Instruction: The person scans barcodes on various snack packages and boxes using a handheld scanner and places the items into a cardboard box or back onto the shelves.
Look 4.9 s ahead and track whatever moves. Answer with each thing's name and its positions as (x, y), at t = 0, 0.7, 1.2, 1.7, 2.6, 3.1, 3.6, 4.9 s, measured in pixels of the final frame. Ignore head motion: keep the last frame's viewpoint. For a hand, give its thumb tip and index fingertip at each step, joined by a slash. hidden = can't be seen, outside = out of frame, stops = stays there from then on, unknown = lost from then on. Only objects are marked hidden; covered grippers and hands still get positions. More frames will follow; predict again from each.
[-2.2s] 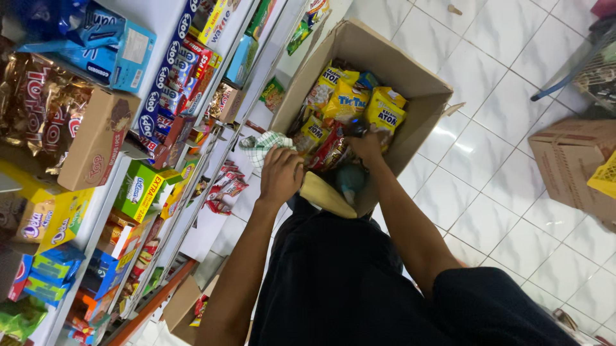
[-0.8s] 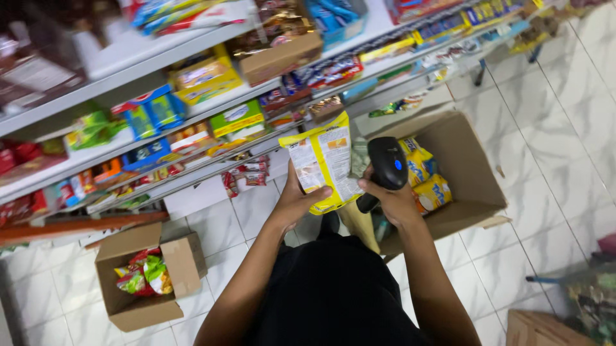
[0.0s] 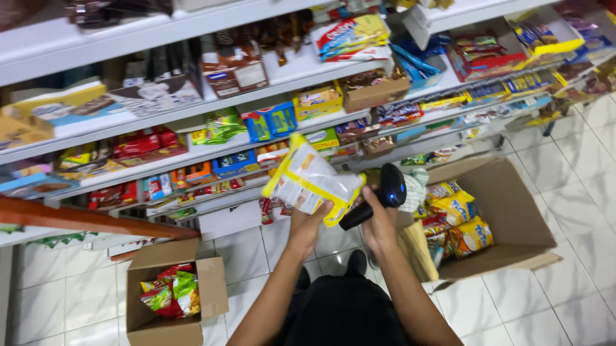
black handheld barcode scanner: (389, 186) (357, 182) (321, 198) (331, 199) (319, 206) (314, 211) (313, 242) (507, 58)
yellow Kacang Atom peanut bag: (312, 182) (290, 187) (275, 249) (278, 237) (289, 240) (280, 230) (280, 218) (356, 46)
left hand: (332, 204)/(322, 183) (256, 206)/(255, 200) (277, 213)/(277, 215) (273, 218)/(273, 214) (295, 220)/(293, 218) (278, 206)/(283, 208) (275, 202)/(281, 202) (314, 99)/(317, 62)
right hand: (365, 192)/(372, 187) (329, 195)/(334, 189) (305, 222)/(308, 214) (314, 221)/(316, 207) (300, 227)/(307, 214) (317, 227)/(318, 210) (323, 263)/(320, 246) (412, 84)/(452, 52)

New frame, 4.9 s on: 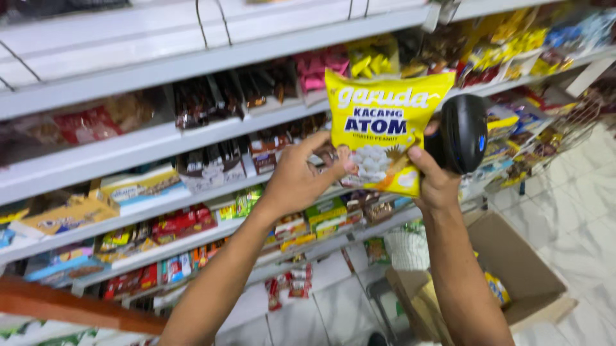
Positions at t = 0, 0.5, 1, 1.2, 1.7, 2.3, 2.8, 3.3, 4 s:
black handheld barcode scanner: (462, 134) outside outside outside (507, 5) (506, 221) (453, 277) (415, 269) (413, 273)
yellow Kacang Atom peanut bag: (383, 132) outside outside outside outside hidden hidden hidden hidden
left hand: (353, 164)/(349, 143) outside outside outside outside (463, 224)/(467, 219) (424, 275)/(426, 263) stops
right hand: (409, 152)/(429, 133) (463, 6)/outside (459, 3)/outside (444, 17)/outside (471, 19)/outside (488, 222)/(489, 214) (443, 279)/(444, 282) (410, 278)/(422, 262) (409, 280)/(412, 284)

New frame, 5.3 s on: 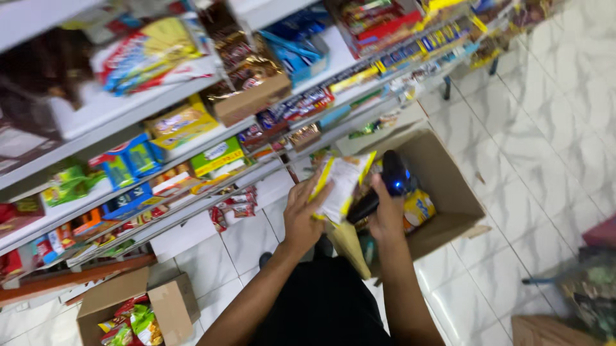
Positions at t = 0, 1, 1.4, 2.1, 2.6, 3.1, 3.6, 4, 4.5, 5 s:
black handheld barcode scanner: (394, 175) (331, 199) (336, 203) (315, 198) (330, 206) (332, 202) (329, 202) (316, 201) (283, 231) (303, 214)
yellow Kacang Atom peanut bag: (342, 185) (251, 191) (257, 192) (256, 209) (261, 230) (264, 230) (265, 232) (259, 224) (253, 208) (260, 230)
left hand: (327, 208)/(329, 183) (254, 218)/(245, 189) (257, 209)/(246, 187) (258, 220)/(234, 182) (262, 206)/(254, 205) (266, 206)/(269, 202) (265, 208)/(263, 214) (253, 200)/(252, 206) (242, 192)/(242, 199) (242, 201)/(248, 204)
right hand: (376, 178)/(383, 170) (303, 210)/(314, 201) (301, 209)/(317, 199) (288, 222)/(296, 210) (296, 221)/(310, 207) (299, 215)/(311, 203) (297, 215)/(308, 205) (291, 211)/(298, 203) (265, 253)/(273, 248) (283, 236)/(293, 223)

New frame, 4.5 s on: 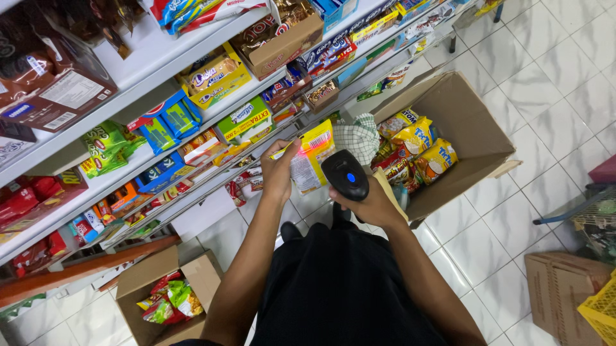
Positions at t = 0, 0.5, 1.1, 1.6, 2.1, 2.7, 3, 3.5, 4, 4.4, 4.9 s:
black handheld barcode scanner: (346, 175) (355, 164) (354, 137) (374, 131) (323, 165) (362, 158) (351, 178) (368, 162) (406, 117) (359, 141) (386, 128)
yellow Kacang Atom peanut bag: (311, 157) (316, 181) (309, 178) (307, 166) (301, 183) (309, 179) (306, 173) (328, 179) (324, 150) (320, 156) (341, 135)
white checkered cloth: (356, 138) (356, 138) (355, 130) (339, 140) (300, 170) (321, 175) (326, 212) (362, 197) (371, 134) (362, 124) (353, 145)
left hand: (296, 143)/(297, 150) (294, 154)/(299, 158) (309, 181)/(307, 174) (298, 165)/(293, 160) (304, 178)/(299, 163) (286, 166)/(302, 158) (299, 167)/(313, 163) (307, 164)/(324, 169) (302, 142)/(317, 144) (297, 149)/(309, 148) (335, 148)/(327, 132)
right hand: (330, 196)/(334, 193) (337, 185)/(344, 174) (357, 152)/(364, 132) (354, 151)/(359, 143) (318, 183)/(320, 170) (342, 180)/(342, 156) (339, 203)/(340, 174) (355, 183)/(357, 170) (388, 130)/(396, 124) (360, 153)/(362, 140) (376, 134)/(372, 134)

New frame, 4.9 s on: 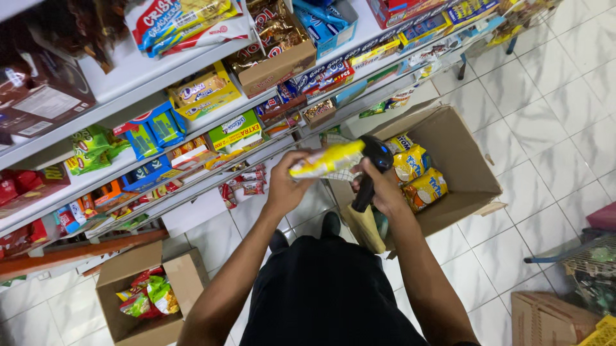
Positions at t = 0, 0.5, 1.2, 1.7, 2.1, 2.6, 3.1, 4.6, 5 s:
black handheld barcode scanner: (375, 156) (368, 134) outside hidden hidden hidden hidden (371, 178) (360, 183)
yellow Kacang Atom peanut bag: (327, 161) (281, 154) outside hidden hidden hidden hidden hidden hidden
left hand: (319, 174)/(312, 158) (255, 181)/(244, 154) outside unknown
right hand: (364, 161)/(362, 160) (329, 168)/(343, 142) (96, 102)/(90, 30) unknown

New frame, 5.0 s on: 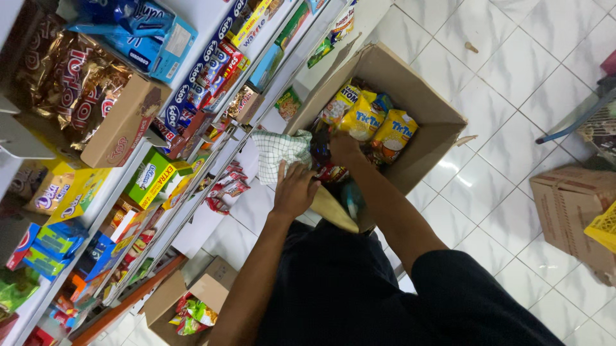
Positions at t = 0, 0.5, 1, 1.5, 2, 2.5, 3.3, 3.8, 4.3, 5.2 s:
black handheld barcode scanner: (321, 146) (368, 130) (351, 175) (270, 187) (209, 230) (190, 255) outside outside (160, 315) (180, 293)
yellow TicTac snack bag: (360, 119) (350, 113) (277, 170) (221, 213) (163, 247) (149, 267) (73, 307) (86, 298) (111, 292) (147, 280)
left hand: (318, 183)/(314, 173) (313, 173)/(311, 164) (275, 180)/(272, 163) (229, 265)/(194, 218) (170, 300)/(128, 256) (146, 315)/(113, 276) (69, 338)/(61, 307) (91, 328)/(70, 300) (134, 318)/(121, 290) (163, 308)/(159, 277)
right hand: (330, 154)/(333, 139) (353, 148)/(354, 132) (340, 199)/(331, 181) (252, 219)/(256, 199) (200, 263)/(202, 241) (182, 283)/(181, 262) outside outside (147, 332)/(148, 323) (167, 310)/(169, 298)

